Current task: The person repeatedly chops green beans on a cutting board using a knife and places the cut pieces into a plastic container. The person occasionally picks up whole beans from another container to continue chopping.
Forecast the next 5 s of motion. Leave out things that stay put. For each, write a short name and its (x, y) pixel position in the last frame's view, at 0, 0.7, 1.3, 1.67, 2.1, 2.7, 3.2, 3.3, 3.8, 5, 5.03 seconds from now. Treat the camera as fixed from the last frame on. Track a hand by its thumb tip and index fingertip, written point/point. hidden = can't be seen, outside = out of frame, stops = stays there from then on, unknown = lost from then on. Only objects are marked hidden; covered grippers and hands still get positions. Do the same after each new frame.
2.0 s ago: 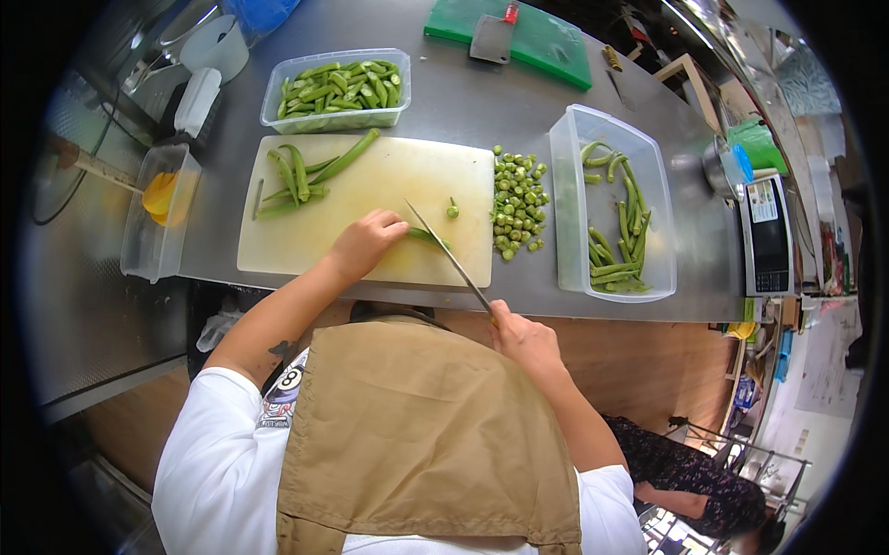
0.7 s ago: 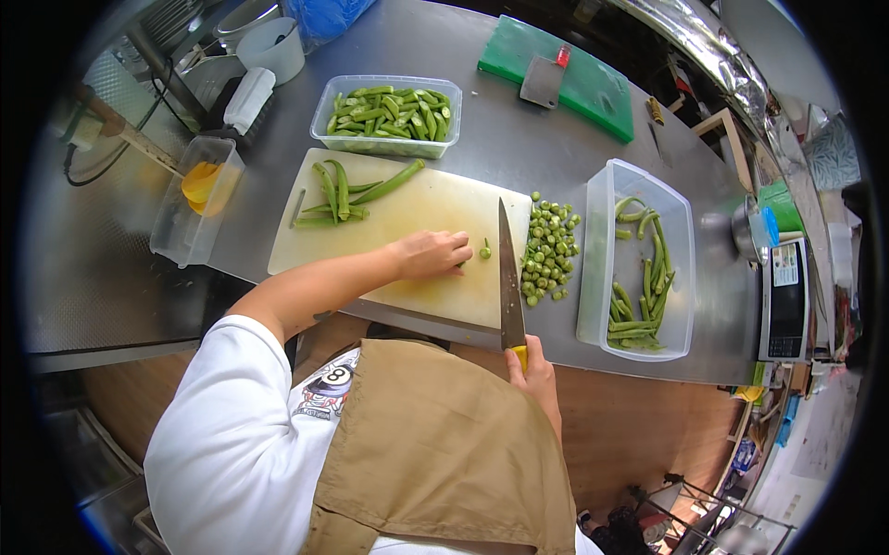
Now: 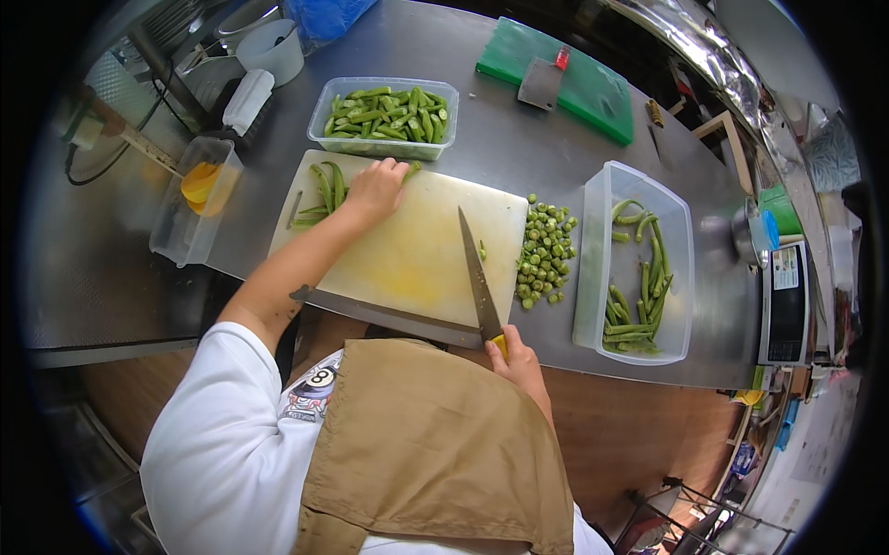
yellow-handled knife: (481, 284) (499, 274) (480, 244) (477, 246) (472, 256) (458, 280) (440, 287) (431, 280) (513, 282) (494, 294) (491, 294)
long green okra pod: (410, 171) (467, 251) (472, 246) (427, 255) (429, 268) (431, 271) (425, 270) (426, 269) (458, 272) hidden hidden
left hand: (404, 186)/(410, 173) (451, 252)/(461, 242) (461, 252)/(472, 232) (400, 263)/(400, 253) (398, 270)/(404, 261) (404, 271)/(412, 263) (397, 273)/(410, 264) (397, 275)/(410, 265) (449, 278)/(462, 253) (448, 212)/(453, 196) (445, 196)/(452, 180)
right hand: (488, 343)/(500, 332) (498, 336)/(510, 326) (484, 301)/(499, 290) (482, 307)/(496, 296) (492, 327)/(503, 315) (492, 348)/(500, 335) (483, 346)/(490, 334) (471, 337)/(478, 326) (519, 350)/(530, 339) (498, 354)/(509, 346) (496, 354)/(508, 347)

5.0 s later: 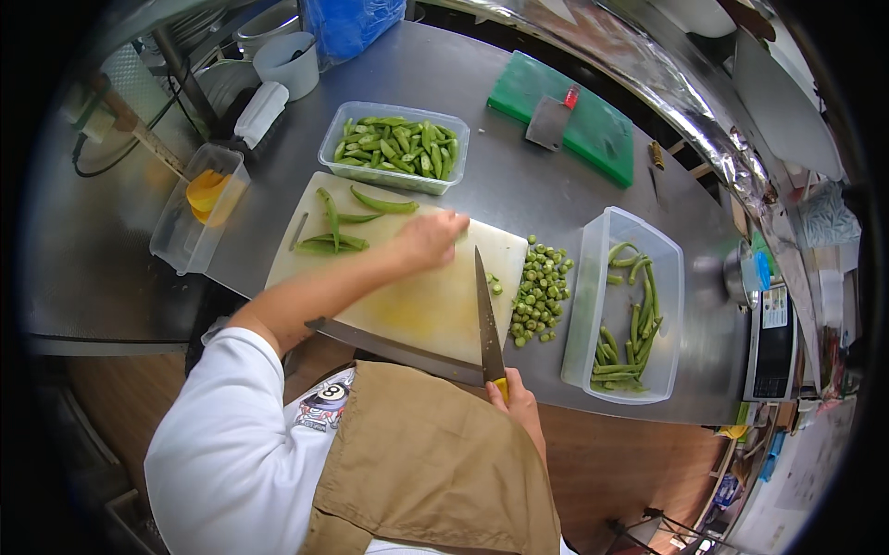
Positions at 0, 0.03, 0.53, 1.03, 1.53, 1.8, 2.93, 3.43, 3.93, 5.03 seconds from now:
yellow-handled knife: (489, 326) (486, 326) (504, 313) (477, 294) (474, 275) (457, 282) (435, 291) (496, 314) (473, 312) (488, 302)
curved green okra pod: (383, 204) (383, 204) (436, 223) (419, 268) (425, 289) (423, 287) (439, 287) (445, 271) hidden hidden
slender green okra pod: (332, 216) (332, 216) (332, 216) (332, 216) (332, 216) (332, 216) (332, 216) (332, 216) (335, 230) (441, 288)
left hand: (451, 243)/(456, 228) (449, 228)/(456, 212) (421, 224)/(428, 222) (451, 290)/(459, 286) (403, 291)/(409, 282) (398, 292)/(404, 284) (409, 291)/(418, 280) (443, 279)/(442, 264) (361, 213)/(365, 204) (429, 293)/(432, 282)
right hand: (489, 383)/(500, 376) (488, 384)/(499, 377) (497, 368)/(511, 360) (481, 359)/(493, 348) (479, 341)/(492, 331) (473, 342)/(485, 333) (463, 349)/(474, 337) (497, 376)/(508, 367) (478, 368)/(491, 360) (488, 365)/(501, 359)

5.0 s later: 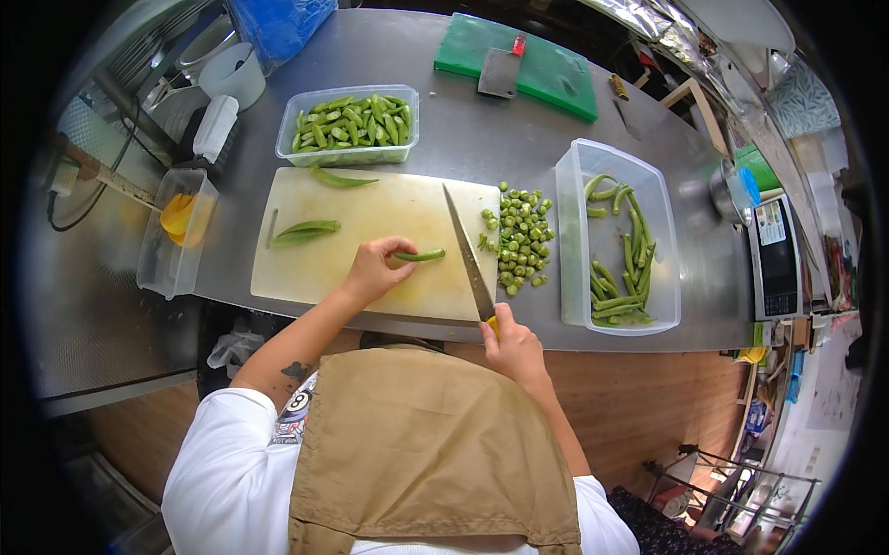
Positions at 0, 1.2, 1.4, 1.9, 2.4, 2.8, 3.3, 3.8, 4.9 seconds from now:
yellow-handled knife: (471, 261) (434, 268) (474, 256) (460, 280) (481, 267) (481, 262) (449, 263) (441, 277) (459, 256)
pointed green okra pod: (342, 180) (342, 180) (342, 180) (342, 180) (424, 248) (419, 237) (410, 255) (410, 249) (417, 252)
left hand: (411, 265)/(412, 253) (400, 268)/(407, 257) (416, 269)/(419, 256) (364, 148)/(364, 131) (418, 253)/(423, 247) (419, 250)/(424, 236) (390, 264)/(395, 257) (380, 258)/(388, 250) (424, 259)/(421, 240)
right hand: (484, 325)/(496, 317) (471, 323)/(479, 309) (498, 320)/(509, 307) (480, 337)/(492, 326) (498, 332)/(509, 320) (493, 327)/(505, 316) (478, 326)/(485, 310) (488, 336)/(495, 324) (490, 318)/(501, 306)

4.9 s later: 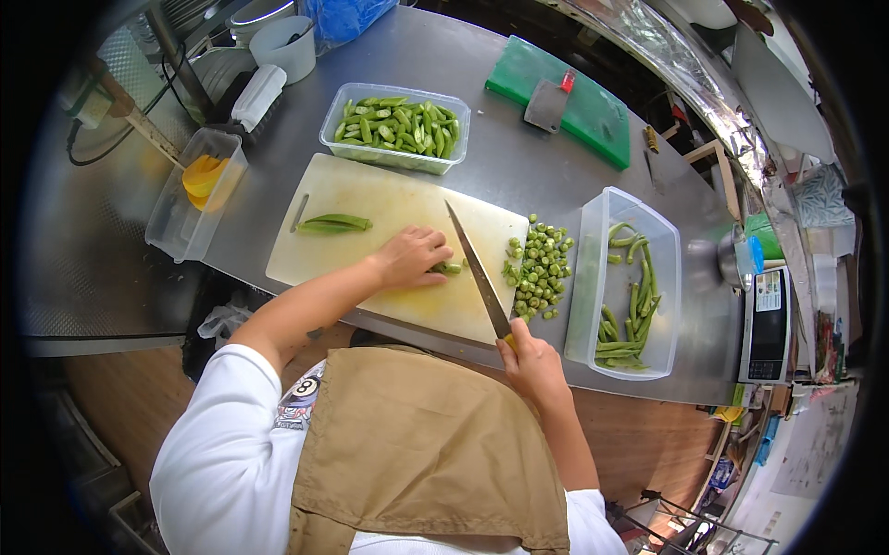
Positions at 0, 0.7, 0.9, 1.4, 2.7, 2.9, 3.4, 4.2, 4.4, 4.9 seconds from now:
yellow-handled knife: (482, 277) (473, 300) (476, 302) (484, 303) (454, 304) (435, 281) (499, 280) (477, 285) (465, 290) (460, 277)
thick green okra pod: (340, 219) (340, 219) (355, 221) (468, 282) (430, 282) (427, 277) (438, 229) hidden hidden hidden
thin green okra pod: (328, 228) (328, 228) (328, 228) (328, 228) (328, 228) (328, 228) (328, 228) (449, 271) (446, 270) (419, 271)
left hand: (445, 274)/(446, 254) (353, 194)/(360, 182) (345, 221)/(350, 211) (453, 286)/(459, 276) (409, 279)/(416, 271) (406, 283)/(411, 271) (437, 231)/(439, 224) (429, 276)/(436, 266) (431, 273)/(438, 261) (407, 275)/(409, 265)
right hand: (500, 342)/(513, 332) (487, 359)/(501, 351) (486, 359)/(500, 351) (492, 367)/(505, 358) (490, 361)/(498, 353) (466, 336)/(476, 326) (499, 344)/(510, 338) (485, 353)/(496, 342) (477, 353)/(490, 340) (470, 345)/(482, 333)

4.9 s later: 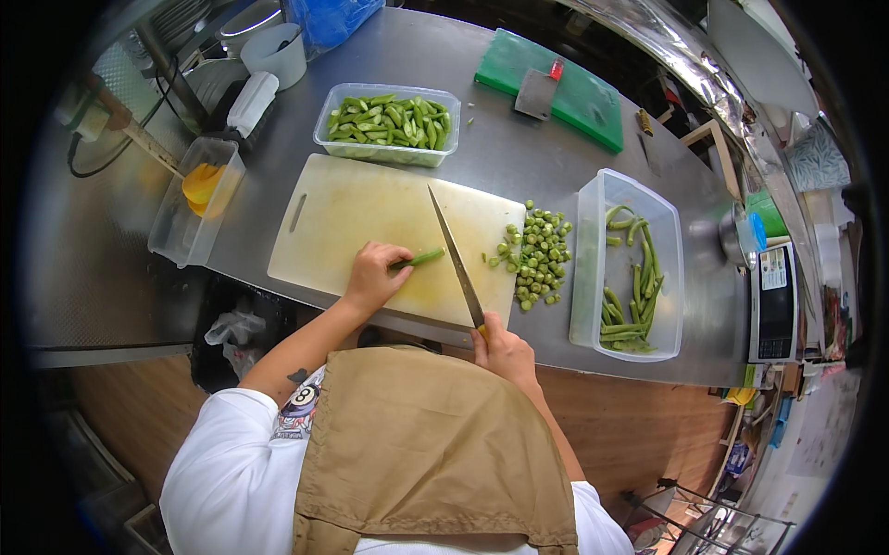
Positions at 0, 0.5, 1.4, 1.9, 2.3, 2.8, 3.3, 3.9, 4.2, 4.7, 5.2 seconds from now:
yellow-handled knife: (460, 266) (452, 293) (498, 273) (487, 292) (505, 311) (510, 338) (508, 336) (511, 319) (494, 295) (504, 273) (506, 280)
thin green okra pod: (417, 259) (421, 260) (409, 170) hidden hidden hidden hidden hidden hidden hidden hidden
bunch of okra pods: hidden hidden (625, 329) (625, 329) (625, 329) (620, 333) (608, 325) (681, 267) (629, 187) (414, 211) (398, 201)
left hand: (407, 268)/(408, 258) (395, 265)/(407, 257) (409, 180)/(406, 165) (421, 143)/(425, 135) (602, 261)/(621, 249) (595, 343)/(611, 305) (587, 330)/(596, 312) (672, 264)/(667, 251) (585, 165)/(583, 149) (383, 231)/(396, 188) (418, 273)/(429, 262)
right hand: (474, 334)/(485, 321) (495, 353)/(504, 342) (498, 339)/(507, 331) (485, 356)/(496, 345) (500, 358)/(513, 349) (506, 363)/(516, 353) (503, 356)/(515, 344) (508, 358)/(517, 347) (500, 353)/(509, 342) (502, 326)/(511, 318) (504, 339)/(517, 328)

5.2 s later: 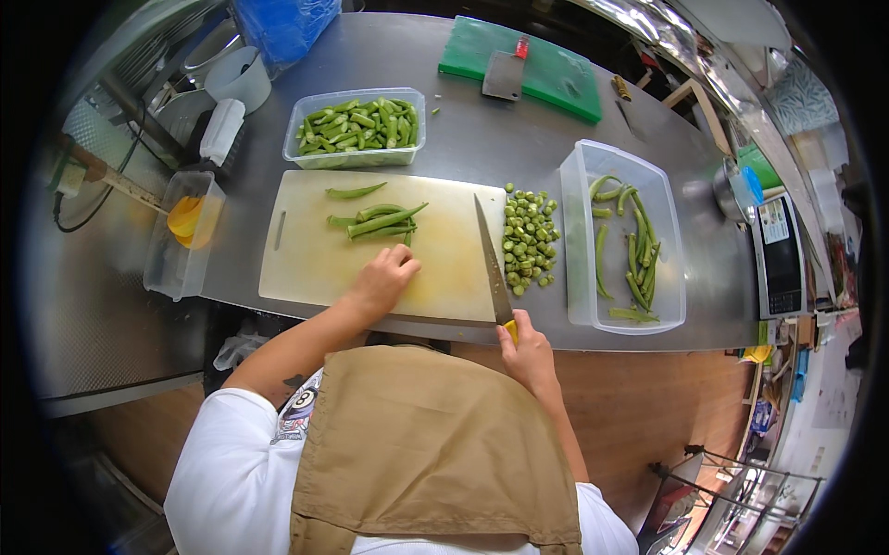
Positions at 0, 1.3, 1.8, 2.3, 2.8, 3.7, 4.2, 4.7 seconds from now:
yellow-handled knife: (495, 268) (491, 273) (476, 264) (477, 288) (467, 284) (506, 287) (477, 287) (511, 275)
green okra pod: (407, 241) (463, 263) (458, 267) (451, 264) (441, 262) (472, 233) hidden hidden
left hand: (406, 273)/(414, 260) (455, 272)/(464, 261) (434, 276)/(441, 269) (424, 262)/(433, 256) (420, 264)/(431, 258) (468, 241)/(470, 226) (412, 132)/(412, 114) (396, 220)/(403, 206)
right hand: (500, 328)/(513, 315) (497, 333)/(510, 323) (491, 331)/(502, 315) (513, 353)/(522, 343) (508, 344)/(516, 334) (509, 352)/(522, 343) (489, 348)/(503, 340) (513, 333)/(525, 324)

